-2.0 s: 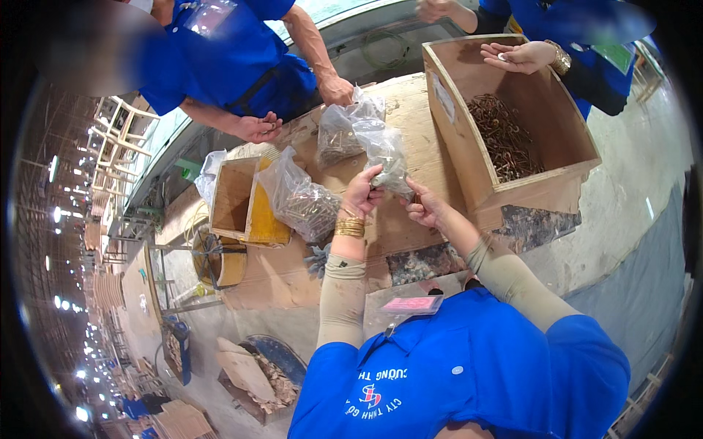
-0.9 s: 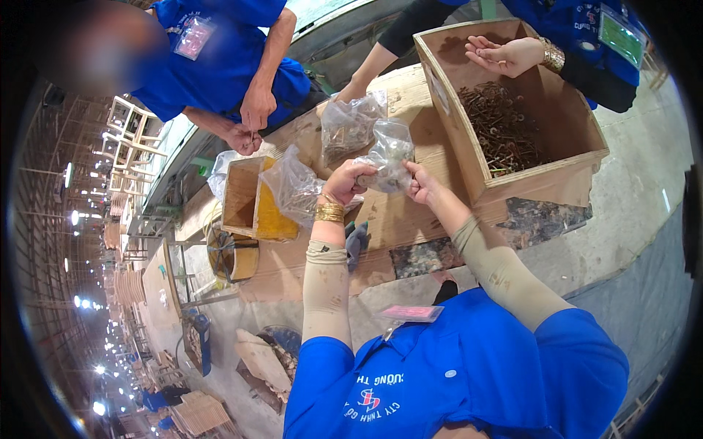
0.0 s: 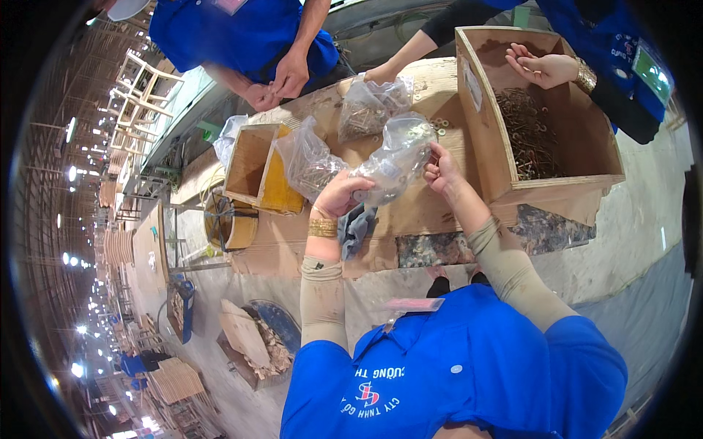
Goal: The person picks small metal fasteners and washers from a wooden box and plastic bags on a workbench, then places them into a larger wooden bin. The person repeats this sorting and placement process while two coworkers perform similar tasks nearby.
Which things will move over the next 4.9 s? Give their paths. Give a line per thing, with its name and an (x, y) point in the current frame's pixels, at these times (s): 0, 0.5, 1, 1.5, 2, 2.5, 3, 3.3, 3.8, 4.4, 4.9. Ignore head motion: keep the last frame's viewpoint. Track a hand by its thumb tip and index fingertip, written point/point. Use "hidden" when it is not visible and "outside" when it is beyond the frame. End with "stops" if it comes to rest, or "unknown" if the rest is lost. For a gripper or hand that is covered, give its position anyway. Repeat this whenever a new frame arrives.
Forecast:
clear plastic bag of washers: (393, 162) (393, 166) (354, 190) (334, 189) stops
brass bolt: (432, 160) hidden hidden hidden (426, 183) (413, 187) (408, 190) (405, 191) (521, 97) hidden hidden
handful of metal washers: hidden hidden (406, 259) (408, 243) hidden hidden hidden hidden hidden hidden (396, 213)
left hand: (368, 183)/(376, 184) (379, 212)/(383, 208) (399, 242)/(405, 239) (405, 226)/(411, 220) (420, 180)/(424, 180) (410, 189)/(416, 186) (400, 201)/(408, 195) (404, 192)/(407, 189) (521, 90)/(527, 89) (388, 191)/(390, 182) (398, 208)/(401, 199)
right hand: (432, 142)/(430, 149) (424, 140)/(418, 140) (353, 167)/(356, 167) (413, 186)/(411, 186) (428, 180)/(427, 178) (414, 186)/(414, 185) (402, 201)/(402, 197) (404, 192)/(411, 190) (439, 181)/(439, 187) (367, 83)/(368, 78) (386, 85)/(385, 79)

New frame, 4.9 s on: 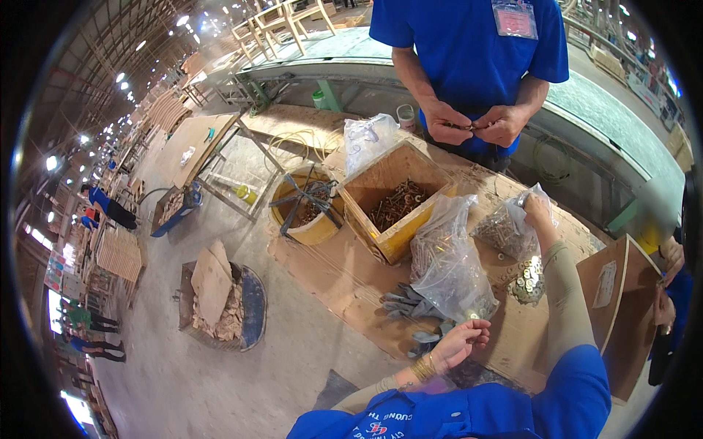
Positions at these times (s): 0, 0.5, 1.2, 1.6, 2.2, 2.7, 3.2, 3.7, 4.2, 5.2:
handful of brass bolts: hidden hidden (558, 212) (523, 295) (536, 341) (598, 392) (606, 410) hidden hidden (633, 357)
handful of metal washers: (475, 333) (468, 341) (473, 338) hidden hidden hidden hidden (615, 370) (619, 355) (611, 350)
left hand: (480, 330)/(487, 324) (475, 331)/(482, 328) (480, 327)/(487, 326) (515, 287)/(509, 296) (531, 322)/(530, 334) (594, 361)/(583, 374) (621, 369)/(621, 366) (621, 366)/(618, 367) (619, 355)/(621, 352) (619, 351)/(620, 349)
right hand: (526, 208)/(528, 202) (523, 207)/(524, 204) (564, 205)/(561, 202) (530, 285)/(530, 284) (550, 325)/(543, 312) (615, 370)/(610, 372) (619, 395)/(616, 392) (622, 386)/(621, 384) (631, 367)/(632, 362) (639, 343)/(636, 340)

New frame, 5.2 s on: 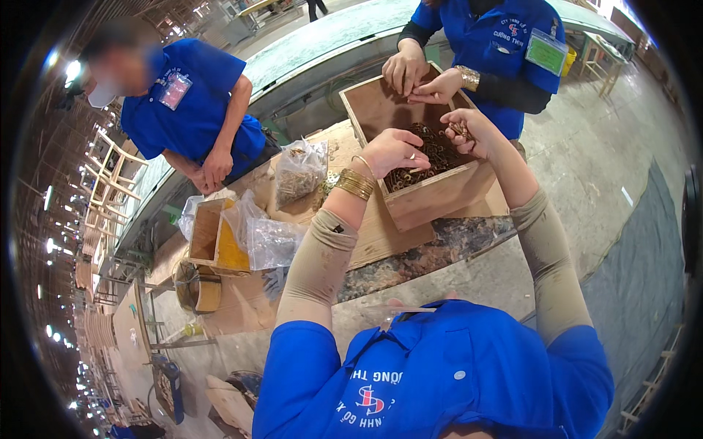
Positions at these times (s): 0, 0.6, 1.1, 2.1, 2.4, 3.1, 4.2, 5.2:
handful of brass bolts: (461, 131) (443, 142) (448, 138) hidden hidden hidden hidden hidden
left hand: (419, 148)/(425, 145) (436, 139)/(434, 148) (403, 134)/(411, 126) (415, 136)/(420, 131) (409, 134)/(410, 125) (417, 136)/(419, 124) (319, 209)/(321, 206) (327, 193)/(325, 195)
right hand: (448, 118)/(443, 121) (434, 122)/(431, 127) (439, 120)/(443, 125) (426, 135)/(427, 135) (422, 136)/(425, 135) (427, 131)/(427, 131) (412, 262)/(408, 266) (401, 267)/(397, 267)

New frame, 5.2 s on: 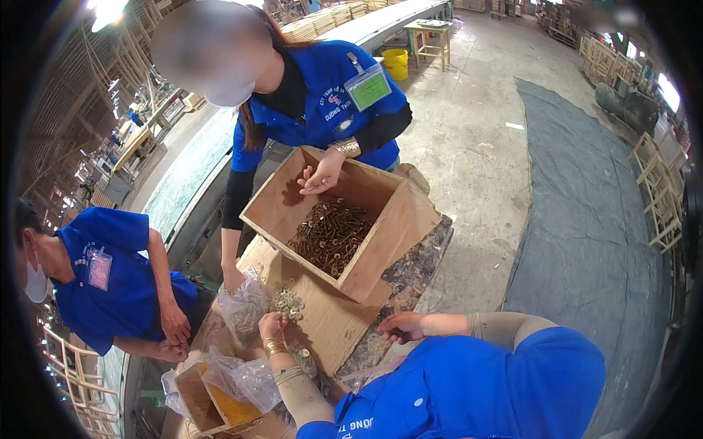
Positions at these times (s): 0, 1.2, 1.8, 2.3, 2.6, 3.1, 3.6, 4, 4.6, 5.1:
handful of metal washers: hidden hidden (337, 219) (322, 225) (321, 223) (328, 232) (327, 229) (326, 230) (326, 236) hidden
left hand: (278, 310)/(278, 312) (306, 245)/(309, 239) (338, 215)/(339, 212) (331, 223)/(332, 219) (326, 222)/(331, 219) (320, 223)/(327, 225) (325, 219)/(330, 223) (323, 216)/(327, 214) (327, 216)/(334, 217) (356, 210)/(356, 220)
right hand: (383, 328)/(380, 330) (433, 259)/(420, 257) (342, 185)/(343, 185) (329, 206)/(330, 201) (330, 210)/(331, 211) (337, 204)/(330, 205) (332, 194)/(332, 192) (323, 203)/(324, 198) (348, 180)/(338, 172) (341, 189)/(330, 177)

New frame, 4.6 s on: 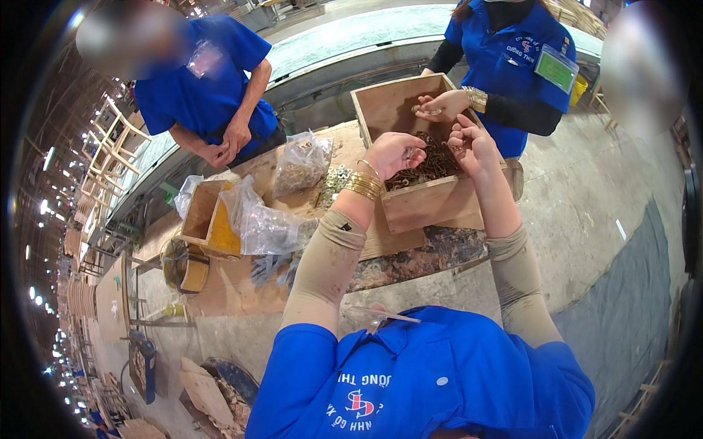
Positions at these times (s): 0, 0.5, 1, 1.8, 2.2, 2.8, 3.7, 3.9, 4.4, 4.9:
handful of metal washers: (409, 155) hidden hidden (414, 144) (419, 143) (415, 148) (420, 142) hidden hidden hidden
left hand: (422, 141)/(426, 146) (447, 153)/(442, 161) (429, 150)/(432, 156) (412, 145)/(416, 142) (419, 148)/(425, 146) (413, 144)/(417, 141) (414, 139)/(418, 139) (415, 140)/(420, 140) (421, 143)/(425, 145) (422, 138)/(423, 139)
right hand: (460, 128)/(457, 116) (449, 130)/(447, 114) (436, 127)/(429, 126) (433, 136)/(433, 137) (422, 140)/(428, 142) (419, 114)/(425, 128) (425, 133)/(427, 132) (422, 131)/(423, 128) (418, 133)/(415, 128) (435, 110)/(433, 109)

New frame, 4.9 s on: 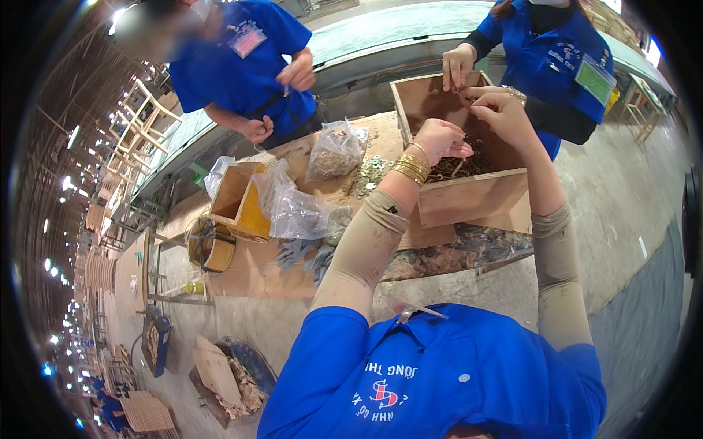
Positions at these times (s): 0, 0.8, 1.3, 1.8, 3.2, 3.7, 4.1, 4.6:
handful of brass bolts: hidden hidden hidden hidden hidden hidden (350, 189) (384, 216)
left hand: (464, 134)/(465, 135) (345, 281)/(350, 278) (326, 289)/(330, 285) (324, 288)/(328, 285) (323, 282)/(327, 280) (323, 279)/(327, 277) (324, 216)/(331, 216) (363, 203)/(364, 208)
right hand: (479, 107)/(477, 106) (354, 158)/(359, 153) (350, 144)/(349, 138) (358, 141)/(360, 141) (350, 124)/(350, 123) (363, 100)/(360, 97) (352, 181)/(344, 178) (385, 197)/(377, 203)

